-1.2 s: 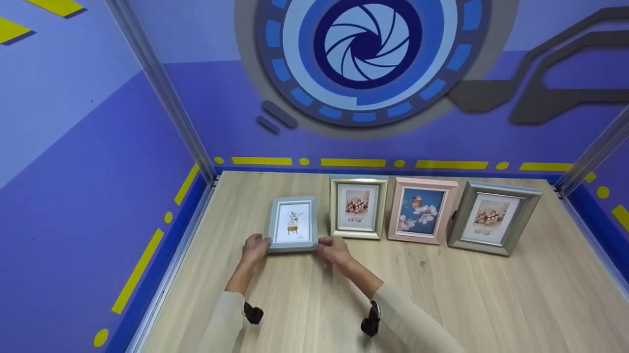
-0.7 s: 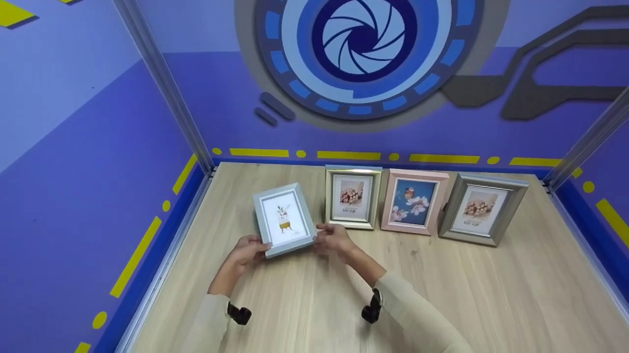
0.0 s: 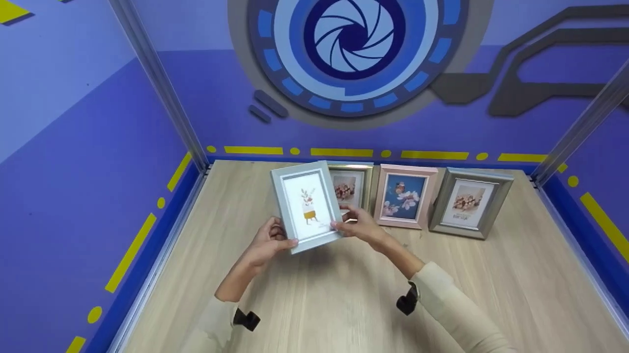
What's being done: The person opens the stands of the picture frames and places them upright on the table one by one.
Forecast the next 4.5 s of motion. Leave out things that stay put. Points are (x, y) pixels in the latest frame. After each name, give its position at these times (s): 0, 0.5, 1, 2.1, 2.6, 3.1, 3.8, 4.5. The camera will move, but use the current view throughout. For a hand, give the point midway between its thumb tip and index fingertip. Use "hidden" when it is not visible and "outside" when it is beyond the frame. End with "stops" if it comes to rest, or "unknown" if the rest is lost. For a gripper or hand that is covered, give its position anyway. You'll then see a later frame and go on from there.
light blue picture frame: (308, 207) (350, 210) (375, 213) (384, 213) (375, 217) (356, 219) (303, 218) (284, 200)
left hand: (297, 236) (349, 238) (371, 244) (349, 230) (347, 234) (341, 241) (289, 238) (272, 217)
right hand: (337, 221) (363, 230) (372, 239) (378, 244) (378, 239) (373, 232) (335, 226) (313, 217)

